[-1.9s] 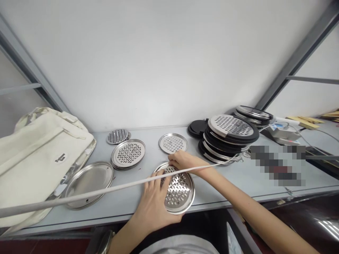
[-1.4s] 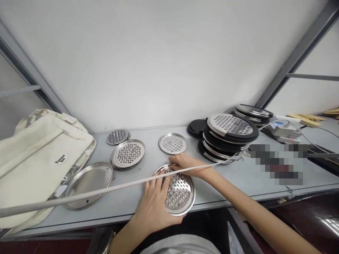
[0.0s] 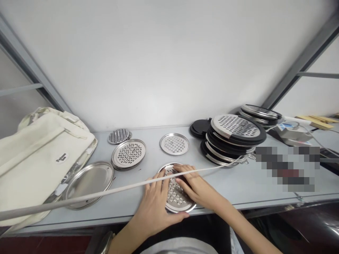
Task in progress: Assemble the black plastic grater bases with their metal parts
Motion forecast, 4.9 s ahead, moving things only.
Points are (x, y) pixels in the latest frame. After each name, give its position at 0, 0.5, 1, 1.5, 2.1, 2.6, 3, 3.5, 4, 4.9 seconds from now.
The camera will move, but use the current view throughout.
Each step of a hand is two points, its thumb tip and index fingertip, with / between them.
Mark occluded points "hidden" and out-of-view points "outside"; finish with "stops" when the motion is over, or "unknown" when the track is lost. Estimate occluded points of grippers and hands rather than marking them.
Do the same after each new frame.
left hand: (185, 215)/(172, 175) (182, 209)/(169, 171) (181, 211)/(170, 172) (180, 211)/(170, 170) (177, 215)/(169, 170) (179, 215)/(168, 170) (177, 213)/(167, 170) (177, 214)/(169, 172) (177, 217)/(170, 171) (180, 218)/(170, 172)
right hand: (179, 180)/(172, 167) (178, 183)/(172, 167) (181, 161)/(179, 162) (186, 153)/(181, 160) (177, 170)/(174, 172) (175, 174)/(171, 171) (176, 174)/(170, 172) (175, 177)/(169, 170) (177, 163)/(174, 164) (175, 170)/(181, 171)

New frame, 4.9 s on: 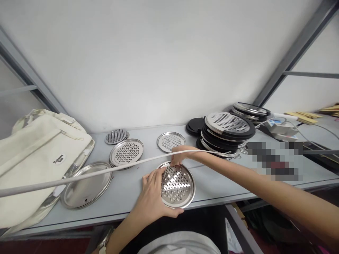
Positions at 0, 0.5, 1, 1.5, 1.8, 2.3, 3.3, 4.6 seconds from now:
round spiked metal tray: (175, 184) (175, 184) (176, 185) (175, 186) (176, 184) (173, 177) (170, 172) (169, 171)
left hand: (177, 212)/(167, 169) (178, 213)/(171, 172) (179, 214)/(173, 173) (179, 213)/(172, 172) (179, 212)/(171, 170) (175, 200)/(173, 171) (171, 192)/(174, 173) (170, 190)/(172, 171)

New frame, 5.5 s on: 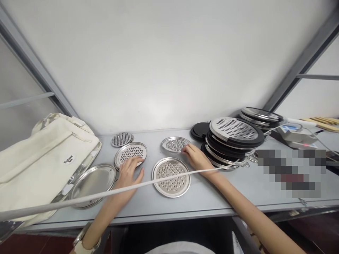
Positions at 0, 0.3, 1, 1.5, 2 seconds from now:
perforated metal lid: (176, 145) (177, 136) (170, 175) stops
left hand: (141, 169)/(144, 162) (149, 160)/(149, 150) (155, 171)/(155, 167) stops
right hand: (184, 152)/(183, 154) (193, 142)/(192, 145) (189, 168)/(194, 180) (188, 167)/(189, 176) (187, 169)/(190, 175)

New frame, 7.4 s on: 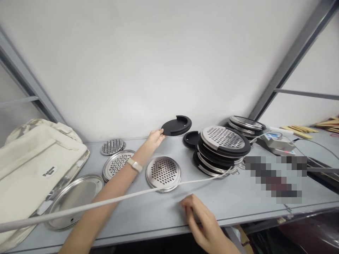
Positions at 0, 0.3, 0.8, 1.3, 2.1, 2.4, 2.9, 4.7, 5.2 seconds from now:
round spiked metal tray: (164, 174) (164, 174) (165, 175) (166, 175) (142, 172) (160, 174) (162, 175) (166, 173) (165, 174)
perforated metal lid: (164, 171) (164, 171) (164, 172) (166, 173) (142, 168) (161, 171) (162, 171) (166, 169) (165, 170)
black plastic grater base: (176, 126) (167, 144) (175, 147) (175, 150) (173, 163) (174, 166) (173, 167) hidden (173, 168)
left hand: (164, 132)/(166, 131) (155, 149)/(154, 146) (159, 172)/(149, 170) (165, 170)/(152, 167) (132, 160)/(128, 164) (151, 168)/(147, 170) (154, 173)/(149, 173) (151, 178)/(153, 170) (151, 181)/(157, 176)
right hand: (189, 213)/(180, 208) (181, 161)/(179, 151) (184, 147)/(185, 148) (185, 147)/(185, 147) (181, 155)/(181, 159) (181, 156)/(178, 160) (180, 157)/(179, 163) unknown

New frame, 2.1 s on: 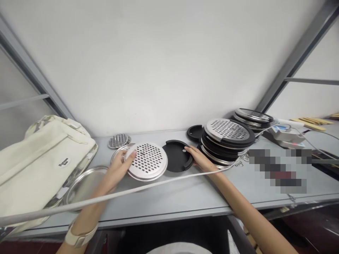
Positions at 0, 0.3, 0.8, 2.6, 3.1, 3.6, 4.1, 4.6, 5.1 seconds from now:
round spiked metal tray: (147, 163) (165, 166) (166, 167) (170, 164) (169, 165) stops
perforated metal lid: (147, 159) (165, 163) (166, 163) (170, 161) (169, 162) stops
black plastic grater base: (177, 156) (177, 158) (177, 159) hidden (176, 160) (174, 161) stops
left hand: (138, 152)/(133, 156) (156, 160)/(152, 162) (158, 165)/(154, 165) (156, 168)/(157, 162) (155, 171)/(161, 167) (155, 173)/(160, 166) (157, 172)/(161, 167) (157, 173)/(161, 168) (161, 177)/(162, 169)

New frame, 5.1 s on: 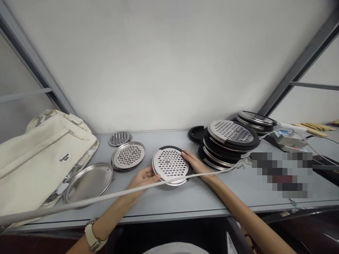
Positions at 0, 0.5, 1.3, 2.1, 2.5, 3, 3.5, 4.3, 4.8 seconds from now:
left hand: (162, 176)/(163, 168) (163, 177)/(162, 183) (178, 196)/(178, 160) (177, 188)/(176, 150) (177, 188)/(176, 151) (178, 189)/(176, 152) (175, 192)/(175, 152) (171, 193)/(173, 150) (173, 193)/(172, 148)
right hand: (182, 153)/(179, 155) (181, 155)/(176, 151) (199, 183)/(191, 173) (189, 179)/(187, 163) (189, 180)/(187, 164) (189, 176)/(188, 160) (179, 158)/(181, 162) (184, 161)/(183, 165) (188, 160)/(185, 158)

